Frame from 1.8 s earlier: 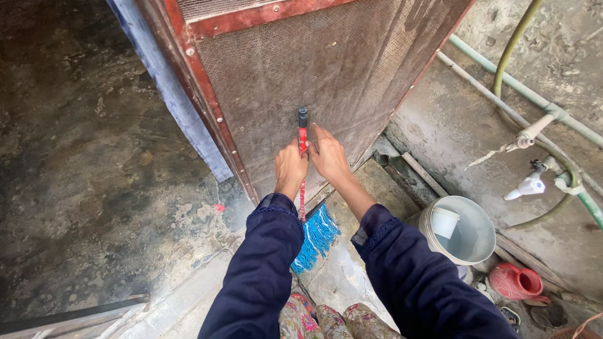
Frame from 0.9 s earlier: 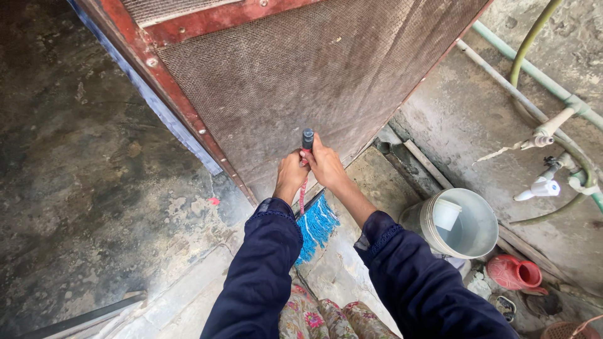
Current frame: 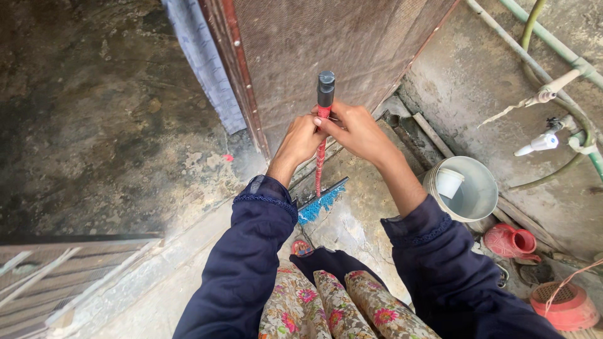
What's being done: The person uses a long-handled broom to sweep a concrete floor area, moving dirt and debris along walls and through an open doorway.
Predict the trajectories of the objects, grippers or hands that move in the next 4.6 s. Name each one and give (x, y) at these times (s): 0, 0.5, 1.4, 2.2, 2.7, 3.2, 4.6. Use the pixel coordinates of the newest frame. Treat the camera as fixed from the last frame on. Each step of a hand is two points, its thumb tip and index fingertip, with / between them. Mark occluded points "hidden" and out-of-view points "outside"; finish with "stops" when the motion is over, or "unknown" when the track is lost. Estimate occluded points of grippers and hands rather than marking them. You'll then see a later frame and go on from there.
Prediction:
blue string mop with red handle: (320, 158) (284, 202) (144, 265) (35, 150) outside outside outside
left hand: (328, 127)/(326, 124) (295, 166)/(284, 163) (146, 201)/(135, 185) (3, 79)/outside outside outside outside
right hand: (317, 122)/(317, 108) (275, 162)/(279, 145) (115, 205)/(87, 177) outside outside outside outside

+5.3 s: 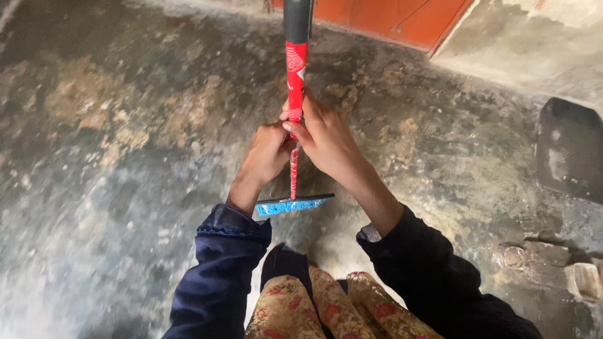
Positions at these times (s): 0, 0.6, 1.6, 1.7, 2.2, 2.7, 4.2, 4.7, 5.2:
blue string mop with red handle: (294, 160) (316, 18) outside outside outside outside outside outside outside
left hand: (295, 144)/(289, 141) (326, 18)/(319, 17) outside outside outside outside outside outside outside
right hand: (287, 122)/(287, 95) outside outside outside outside outside outside outside outside

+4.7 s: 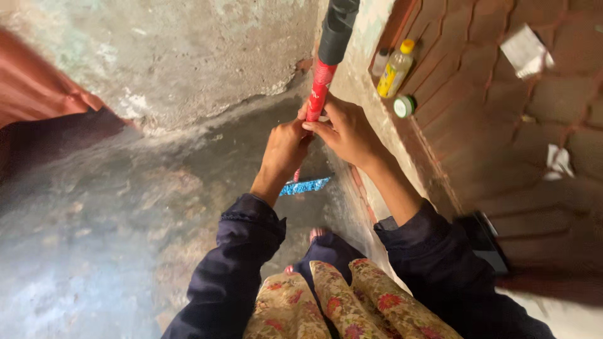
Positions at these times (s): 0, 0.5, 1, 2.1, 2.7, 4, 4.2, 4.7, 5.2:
blue string mop with red handle: (302, 151) (289, 31) (296, 31) (298, 58) (296, 95) (275, 110) (253, 123) (178, 153) (244, 155)
left hand: (313, 135)/(312, 128) (295, 32)/(293, 29) (302, 46)/(299, 38) (305, 77)/(310, 72) (299, 103)/(301, 105) (281, 124)/(282, 127) (258, 137)/(260, 140) (195, 165)/(199, 167) (264, 167)/(258, 170)
right hand: (305, 123)/(308, 107) (288, 1)/outside (301, 20)/(299, 10) (305, 52)/(306, 45) (304, 105)/(307, 106) (276, 124)/(269, 129) (253, 140)/(247, 147) (197, 171)/(205, 179) (265, 177)/(269, 186)

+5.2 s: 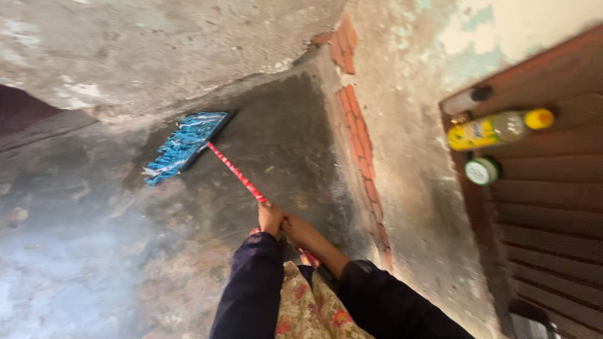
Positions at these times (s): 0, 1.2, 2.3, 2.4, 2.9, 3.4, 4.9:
blue string mop with red handle: (249, 186) (217, 248) (337, 265) (343, 273) (269, 330) outside outside
left hand: (274, 200)/(266, 201) (231, 272)/(232, 274) (354, 299)/(341, 288) (356, 308)/(345, 296) outside outside outside
right hand: (280, 223)/(283, 230) (233, 310)/(239, 298) (355, 323)/(353, 337) (356, 330)/(350, 330) outside outside outside

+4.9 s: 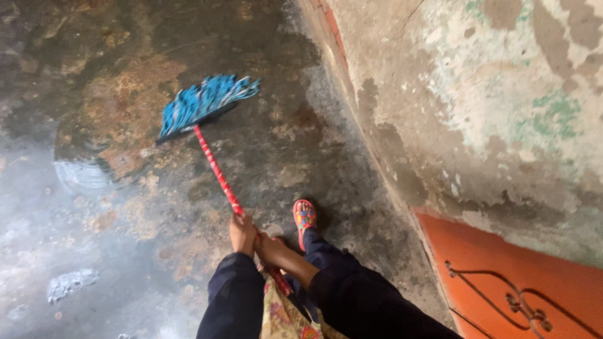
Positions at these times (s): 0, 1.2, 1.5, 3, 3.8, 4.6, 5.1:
blue string mop with red handle: (224, 186) (349, 225) (316, 244) (396, 278) outside outside outside
left hand: (246, 216)/(244, 215) (359, 267)/(344, 247) (329, 277)/(326, 271) (412, 285)/(399, 275) outside outside/(407, 338) outside
right hand: (252, 242)/(256, 238) (360, 294)/(353, 290) (326, 317)/(325, 304) (424, 325)/(421, 327) outside outside outside

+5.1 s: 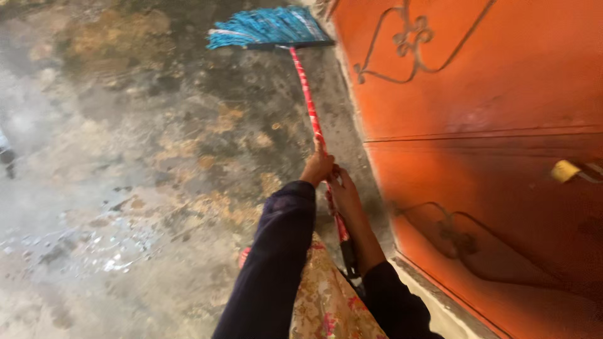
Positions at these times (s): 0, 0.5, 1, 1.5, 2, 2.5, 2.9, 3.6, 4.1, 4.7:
blue string mop with red handle: (313, 115) (224, 172) (166, 245) (278, 213) (349, 228) (258, 281) (211, 331) (337, 311) (373, 333) outside
left hand: (328, 149)/(320, 141) (242, 210)/(230, 192) (208, 259)/(190, 250) (316, 240)/(296, 225) (359, 265)/(348, 244) (281, 327)/(267, 308) outside outside/(352, 326) outside outside
right hand: (328, 173)/(327, 169) (249, 231)/(251, 221) (218, 282)/(220, 269) (328, 269)/(323, 256) (370, 297)/(366, 286) (282, 336)/(285, 319) outside outside outside outside

